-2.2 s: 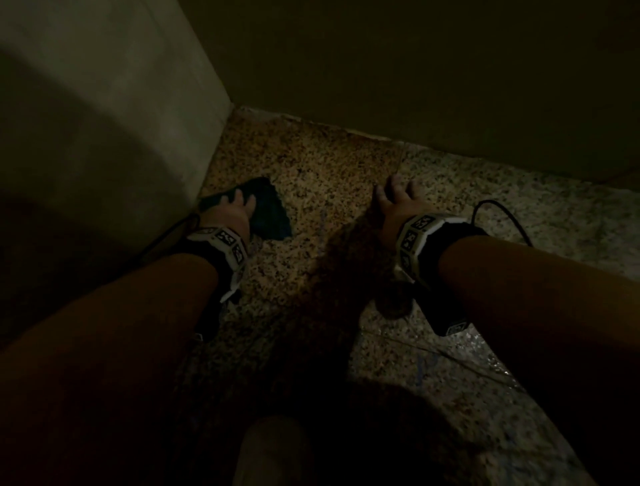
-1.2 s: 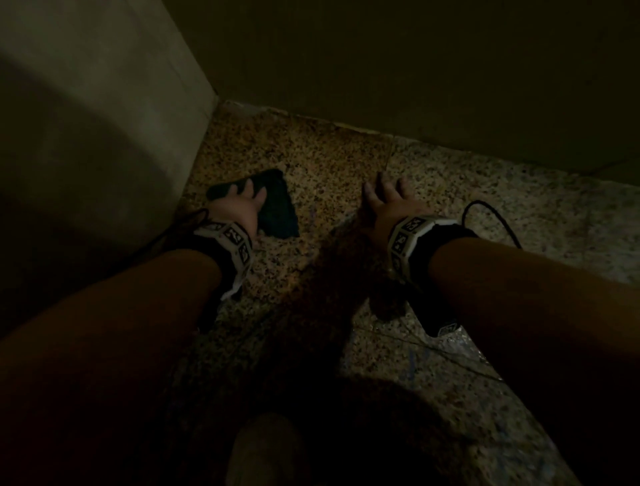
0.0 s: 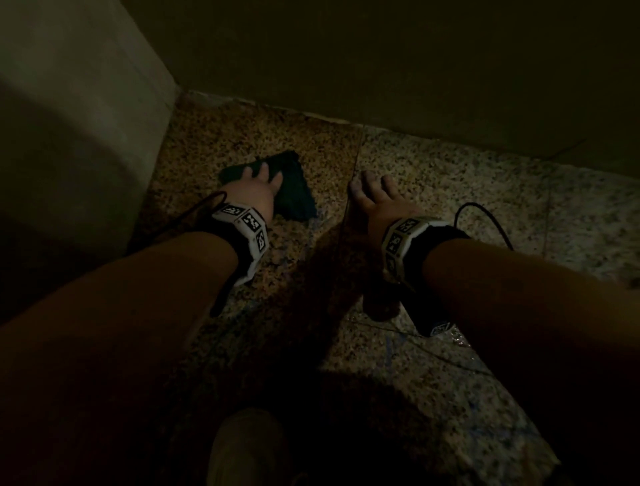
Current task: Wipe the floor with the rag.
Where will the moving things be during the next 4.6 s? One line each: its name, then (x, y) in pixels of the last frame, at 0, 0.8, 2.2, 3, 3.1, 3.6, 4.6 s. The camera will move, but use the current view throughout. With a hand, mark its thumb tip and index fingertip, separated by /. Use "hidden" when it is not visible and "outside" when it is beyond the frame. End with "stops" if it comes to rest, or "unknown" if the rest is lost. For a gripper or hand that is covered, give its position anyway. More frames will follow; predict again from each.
dark green rag: (270, 185) (305, 191) (340, 242) (364, 235) (365, 240) (386, 217) (399, 223)
left hand: (250, 217)/(277, 174) (287, 214)/(314, 178) (315, 261)/(353, 228) (343, 255)/(378, 222) (343, 258)/(379, 226) (366, 239)/(399, 203) (376, 241)/(415, 209)
right hand: (372, 238)/(352, 185) (389, 254)/(380, 191) (431, 273)/(426, 214) (439, 275)/(450, 213) (442, 279)/(456, 217) (452, 281)/(451, 217) (453, 282)/(449, 222)

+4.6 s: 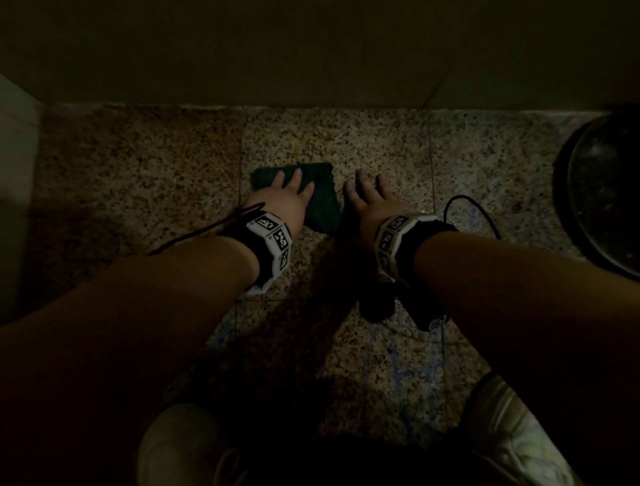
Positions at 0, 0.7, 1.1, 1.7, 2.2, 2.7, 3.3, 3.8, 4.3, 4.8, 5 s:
dark green rag: (296, 196) (304, 194) (310, 211) (315, 208) (330, 200) (337, 224) (356, 196) (360, 215) (380, 200) (382, 223) (392, 233)
left hand: (275, 218)/(311, 180) (290, 208)/(320, 178) (295, 241)/(325, 203) (300, 226)/(330, 193) (316, 219)/(346, 183) (328, 243)/(350, 210) (356, 216)/(368, 185) (354, 231)/(378, 202) (367, 232)/(371, 172) (326, 215)/(319, 170) (338, 218)/(338, 172)
right hand: (359, 242)/(346, 185) (362, 245)/(342, 190) (368, 255)/(343, 207) (374, 227)/(379, 173) (401, 239)/(400, 183) (406, 247)/(402, 188) (415, 238)/(415, 179) (408, 245)/(413, 181) (391, 231)/(403, 170) (399, 240)/(374, 218) (413, 251)/(385, 225)

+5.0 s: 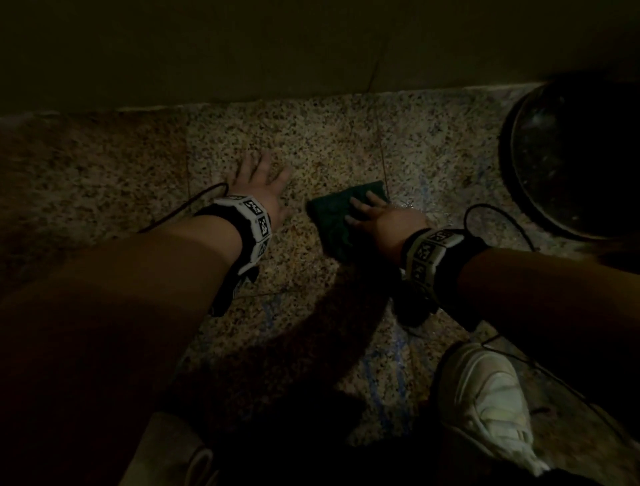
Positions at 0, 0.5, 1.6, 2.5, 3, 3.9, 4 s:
dark green rag: (350, 219) (347, 189) (390, 214) (413, 216) (411, 168) (440, 164) (446, 183)
left hand: (293, 209)/(289, 163) (299, 212)/(288, 168) (315, 206)/(310, 167) (325, 215)/(323, 171) (334, 215)/(327, 175) (358, 206)/(356, 175) (361, 208)/(362, 174)
right hand: (372, 234)/(343, 212) (366, 204)/(340, 183) (416, 233)/(385, 207) (435, 240)/(411, 205) (422, 195)/(404, 158) (442, 191)/(432, 156) (446, 213)/(438, 175)

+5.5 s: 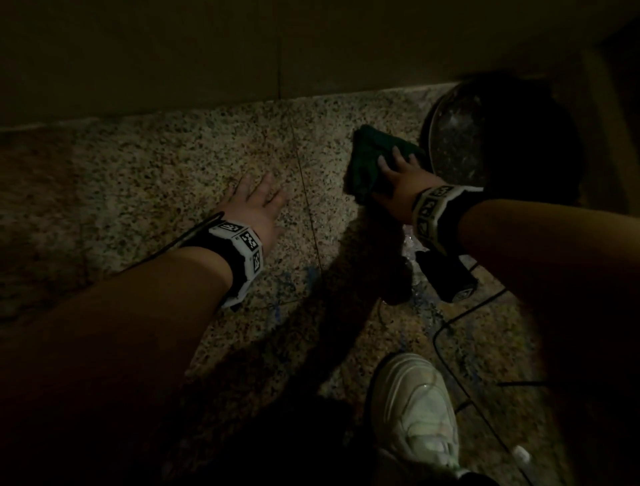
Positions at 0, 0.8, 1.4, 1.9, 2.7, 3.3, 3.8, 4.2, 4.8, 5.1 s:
dark green rag: (383, 165) (392, 210) (397, 223) (399, 205) (444, 251) (490, 277) (429, 265) (419, 263) (382, 242) (373, 285)
left hand: (286, 225)/(284, 185) (241, 195)/(224, 136) (318, 251)/(317, 197) (323, 246)/(314, 200) (342, 250)/(333, 209) (348, 256)/(339, 216) (332, 270)/(330, 228) (310, 275)/(309, 234) (300, 289)/(296, 245) (288, 274)/(278, 230)
right hand: (372, 192)/(377, 156) (417, 212)/(414, 174) (484, 278)/(488, 230) (367, 232)/(365, 187) (435, 266)/(418, 234) (474, 287)/(457, 254) (414, 279)/(393, 246) (402, 276)/(384, 246) (370, 254)/(353, 220) (360, 304)/(345, 270)

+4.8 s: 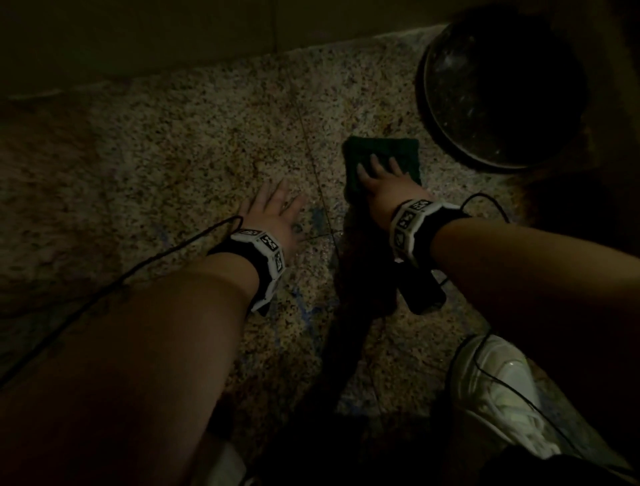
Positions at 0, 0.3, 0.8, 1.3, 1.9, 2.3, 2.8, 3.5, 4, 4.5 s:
dark green rag: (381, 170) (374, 211) (347, 187) (333, 223) (314, 209) (300, 206) (284, 229) (253, 214) (268, 227) (250, 188)
left hand: (307, 229)/(301, 191) (295, 216)/(283, 177) (286, 223)/(278, 182) (260, 214)/(253, 181) (239, 214)/(235, 184) (221, 220)/(226, 183) (202, 230)/(208, 180) (166, 219)/(176, 175) (279, 241)/(267, 196) (268, 208)/(259, 171)
right hand: (372, 195)/(355, 165) (366, 243)/(349, 212) (345, 213)/(323, 184) (338, 257)/(307, 227) (322, 249)/(285, 216) (309, 241)/(271, 211) (290, 270)/(256, 241) (262, 255)/(226, 226) (332, 205)/(335, 167) (334, 211)/(336, 170)

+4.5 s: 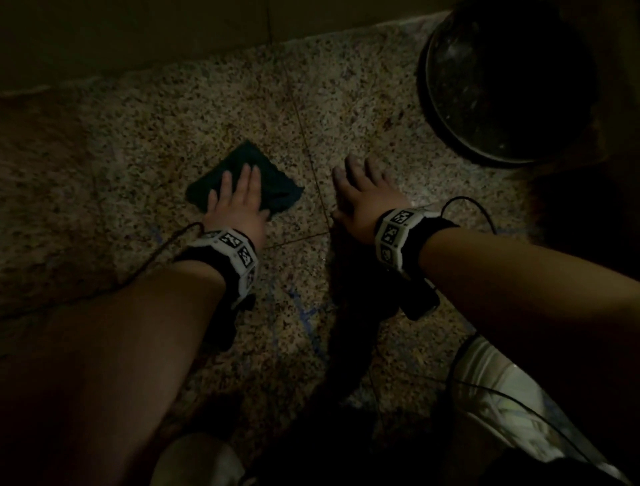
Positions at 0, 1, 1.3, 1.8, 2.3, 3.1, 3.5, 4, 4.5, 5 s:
dark green rag: (245, 186) (230, 199) (226, 233) (216, 197) (209, 235) (194, 252) (171, 210) (164, 259) (164, 258) (151, 264)
left hand: (264, 206)/(254, 168) (218, 233)/(253, 192) (209, 271)/(247, 227) (207, 237)/(236, 186) (190, 273)/(230, 224) (179, 292)/(217, 241) (168, 246)/(192, 196) (179, 295)/(164, 248) (188, 276)/(170, 229) (138, 301)/(176, 250)
right hand: (333, 209)/(334, 166) (292, 229)/(294, 186) (291, 229)/(293, 187) (291, 230)/(294, 187) (288, 235)/(286, 189) (281, 228)/(268, 182) (297, 248)/(256, 209) (269, 240)/(258, 209) (261, 242)/(238, 204) (231, 259)/(216, 216)

